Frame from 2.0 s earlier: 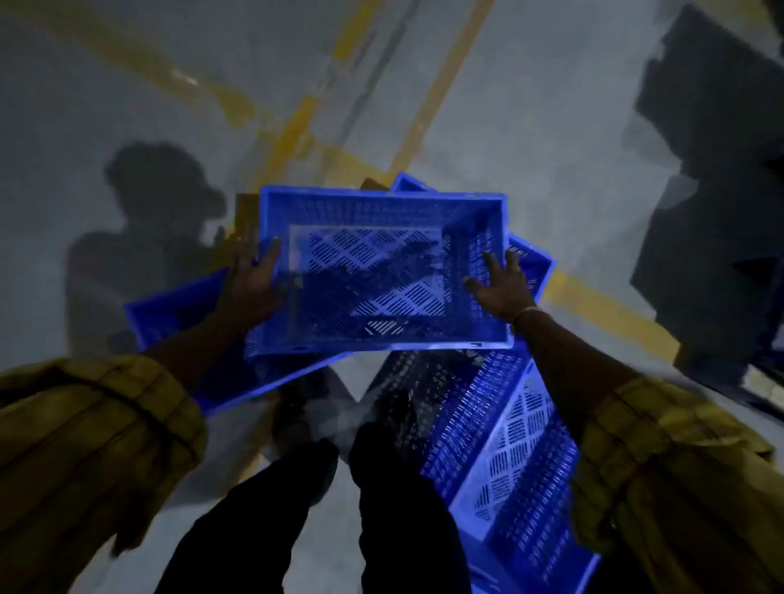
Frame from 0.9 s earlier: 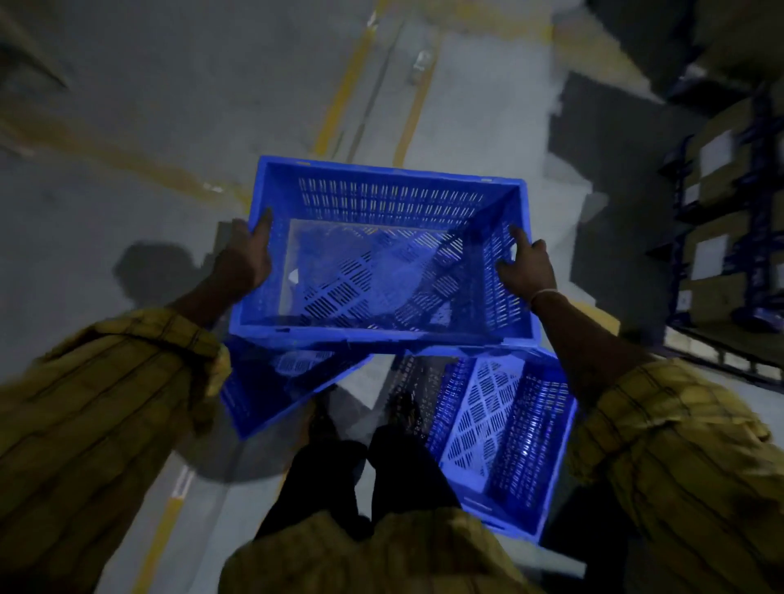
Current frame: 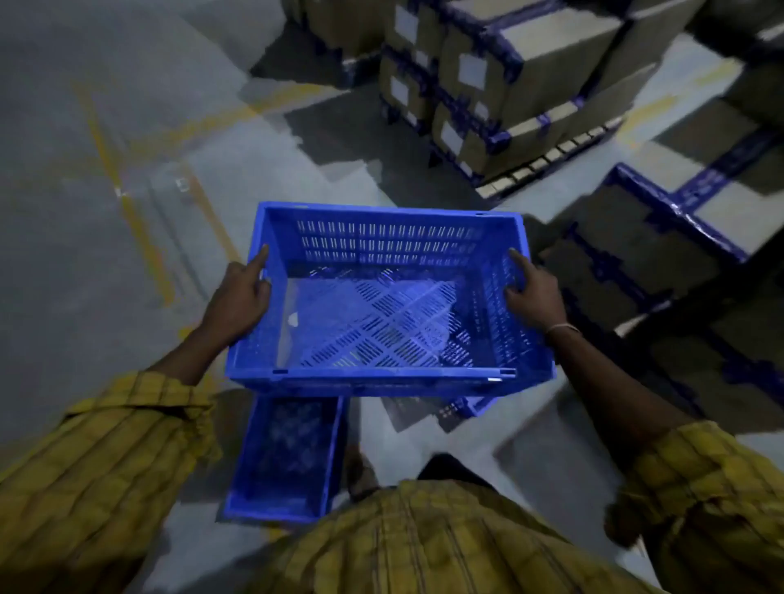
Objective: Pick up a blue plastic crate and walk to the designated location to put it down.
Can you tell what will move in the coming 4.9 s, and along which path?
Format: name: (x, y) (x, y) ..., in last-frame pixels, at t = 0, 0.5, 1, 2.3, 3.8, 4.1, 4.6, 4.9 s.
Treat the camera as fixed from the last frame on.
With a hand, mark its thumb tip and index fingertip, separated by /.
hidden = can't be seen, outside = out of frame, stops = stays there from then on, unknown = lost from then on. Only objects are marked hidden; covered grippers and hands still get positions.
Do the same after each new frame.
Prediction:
blue crate with lattice bottom: (390, 301) (580, 420) outside outside hidden hidden hidden hidden
left hand: (267, 281)/(263, 246) (470, 333)/(489, 295) (757, 508)/outside outside unknown
right hand: (506, 290)/(512, 253) (741, 503)/(781, 466) outside unknown

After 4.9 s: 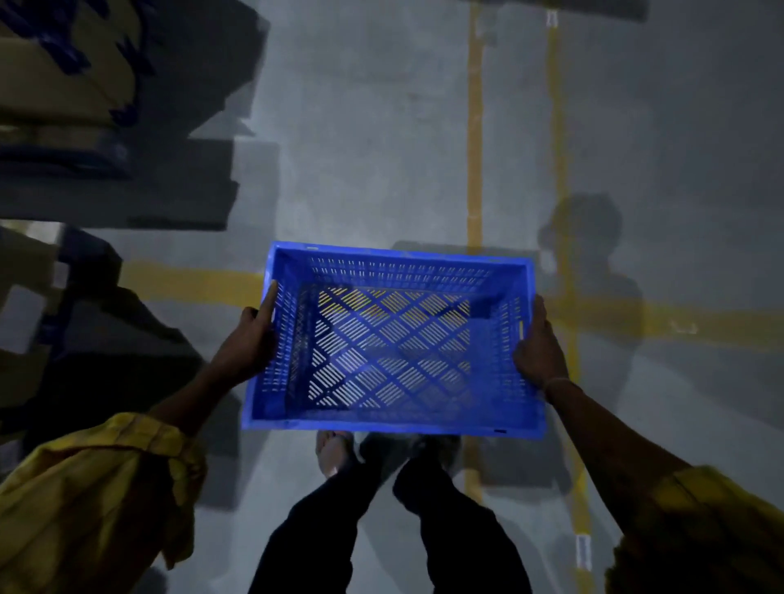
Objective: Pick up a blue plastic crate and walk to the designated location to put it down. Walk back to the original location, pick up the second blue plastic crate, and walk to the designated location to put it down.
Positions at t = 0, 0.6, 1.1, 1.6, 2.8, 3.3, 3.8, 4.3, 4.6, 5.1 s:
blue crate with lattice bottom: (396, 340) (399, 307) (400, 304) (406, 304) (406, 304) (406, 304) hidden hidden hidden hidden
left hand: (275, 339)/(272, 283) (322, 309)/(323, 272) (329, 311)/(324, 278) (337, 299)/(319, 259) outside unknown
right hand: (524, 345)/(541, 296) (475, 309)/(485, 276) (467, 310)/(481, 280) (456, 280)/(478, 236) outside unknown

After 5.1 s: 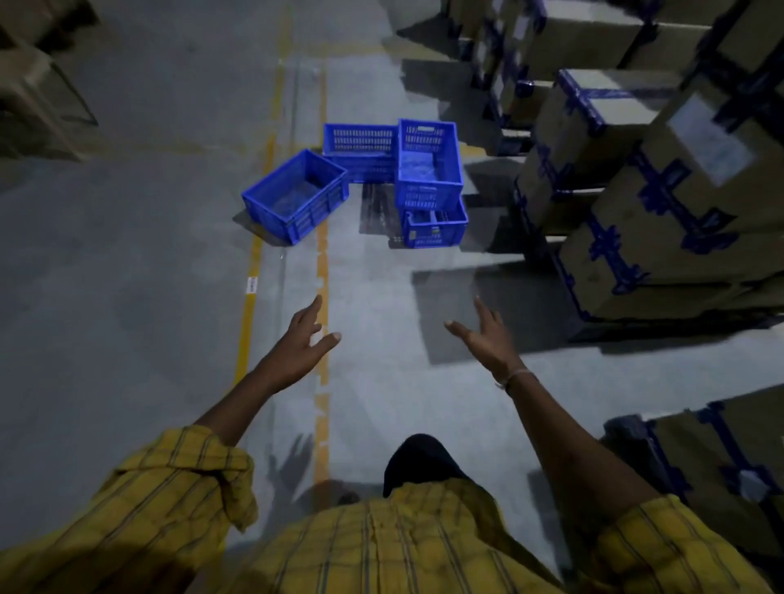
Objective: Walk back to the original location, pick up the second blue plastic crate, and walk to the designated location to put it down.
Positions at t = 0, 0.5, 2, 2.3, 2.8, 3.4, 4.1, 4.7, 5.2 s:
blue crate with lattice bottom: (429, 163) (429, 163) (429, 163) (429, 163) (429, 163) (428, 160) (456, 86) (453, 113) (439, 172)
left hand: (338, 332)/(320, 295) (353, 179)/(338, 157) (406, 55)/(413, 48) (424, 58)/(435, 53) (425, 102)/(438, 100) (429, 129)/(440, 127) (458, 48)/(480, 40) (488, 72)/(511, 68) (510, 126)/(531, 132)
right hand: (446, 319)/(475, 296) (427, 168)/(445, 164) (433, 74)/(454, 93) (443, 76)/(455, 99) (433, 132)/(445, 149) (433, 171)/(448, 184) (452, 107)/(474, 110) (424, 129)/(442, 133) (376, 183)/(388, 192)

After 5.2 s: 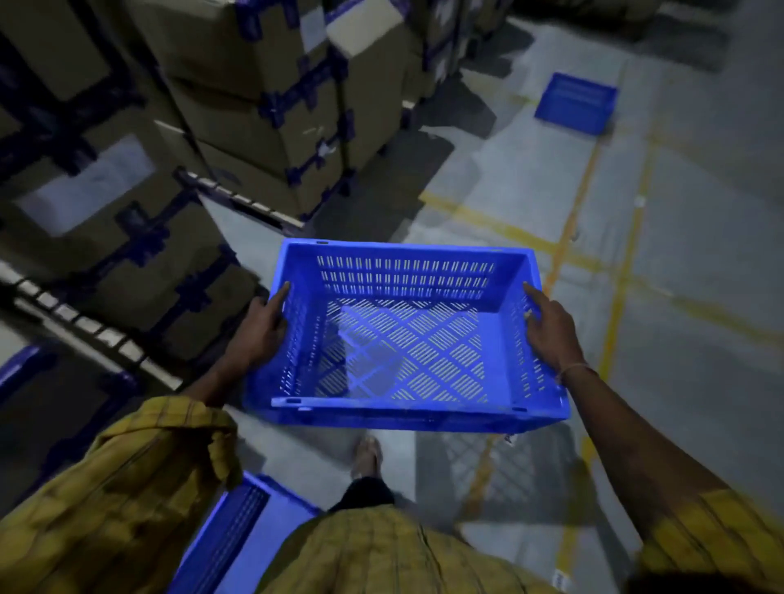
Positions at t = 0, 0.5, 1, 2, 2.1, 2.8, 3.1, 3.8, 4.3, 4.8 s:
blue crate with lattice bottom: (408, 339) (465, 245) (528, 176) (575, 72) (577, 69) (609, 35) (610, 28) (607, 47) (588, 83) (583, 91)
left hand: (282, 319)/(281, 285) (377, 192)/(386, 168) (461, 120)/(470, 105) (527, 21)/(537, 6) (532, 19)/(541, 4) outside outside (585, 6)/outside (573, 44)/(575, 37) (572, 49)/(568, 47)
right hand: (530, 315)/(529, 287) (576, 237)/(581, 216) (629, 166)/(637, 146) (655, 51)/(662, 34) (655, 48)/(663, 32) (683, 4)/outside outside (666, 21)/(673, 13) (635, 65)/(640, 58) (627, 75)/(635, 64)

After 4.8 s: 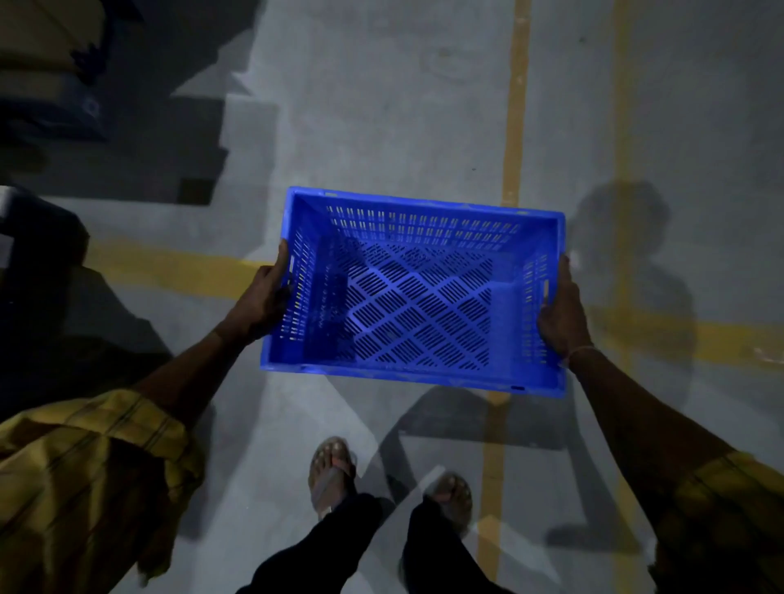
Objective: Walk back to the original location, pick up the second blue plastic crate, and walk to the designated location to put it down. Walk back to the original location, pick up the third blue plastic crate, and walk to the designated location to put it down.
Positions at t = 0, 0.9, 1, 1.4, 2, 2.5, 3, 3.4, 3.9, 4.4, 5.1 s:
left hand: (305, 280)/(295, 243) (334, 304)/(303, 255) (333, 295)/(299, 243) (205, 335)/(154, 170) unknown
right hand: (538, 305)/(560, 253) (530, 310)/(562, 259) (526, 311)/(562, 259) (586, 281)/(673, 153) unknown

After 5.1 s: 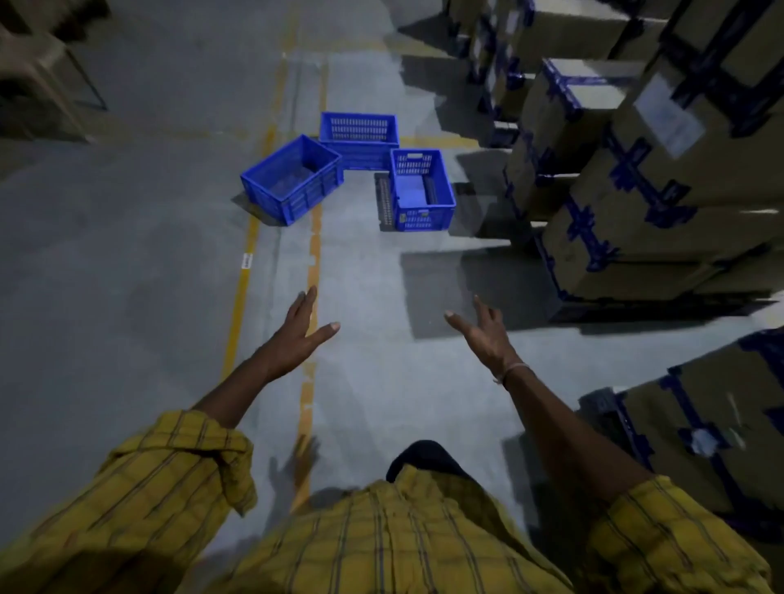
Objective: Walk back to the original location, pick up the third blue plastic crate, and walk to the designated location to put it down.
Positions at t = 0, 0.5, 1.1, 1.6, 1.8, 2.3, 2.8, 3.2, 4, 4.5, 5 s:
blue crate with solid bottom and slotted sides: (420, 190) (420, 190) (420, 190) (420, 190) (420, 190) (420, 190) (420, 190) (420, 190) (425, 181) (438, 116) (429, 83)
left hand: (339, 324)/(315, 286) (347, 177)/(327, 162) (347, 85)/(338, 80) (360, 47)/(361, 45) (378, 41)/(380, 41) (411, 44)/(420, 42) (421, 75)/(433, 77) (416, 132)/(428, 131) (424, 145)/(435, 143) (437, 70)/(455, 67) (447, 34)/(465, 33)
right hand: (448, 312)/(474, 299) (427, 175)/(448, 178) (406, 96)/(426, 104) (406, 65)/(428, 83) (419, 57)/(441, 86) (440, 60)/(456, 85) (437, 94)/(446, 108) (430, 154)/(438, 173) (432, 187)/(448, 194) (440, 127)/(459, 129) (419, 87)/(435, 87)

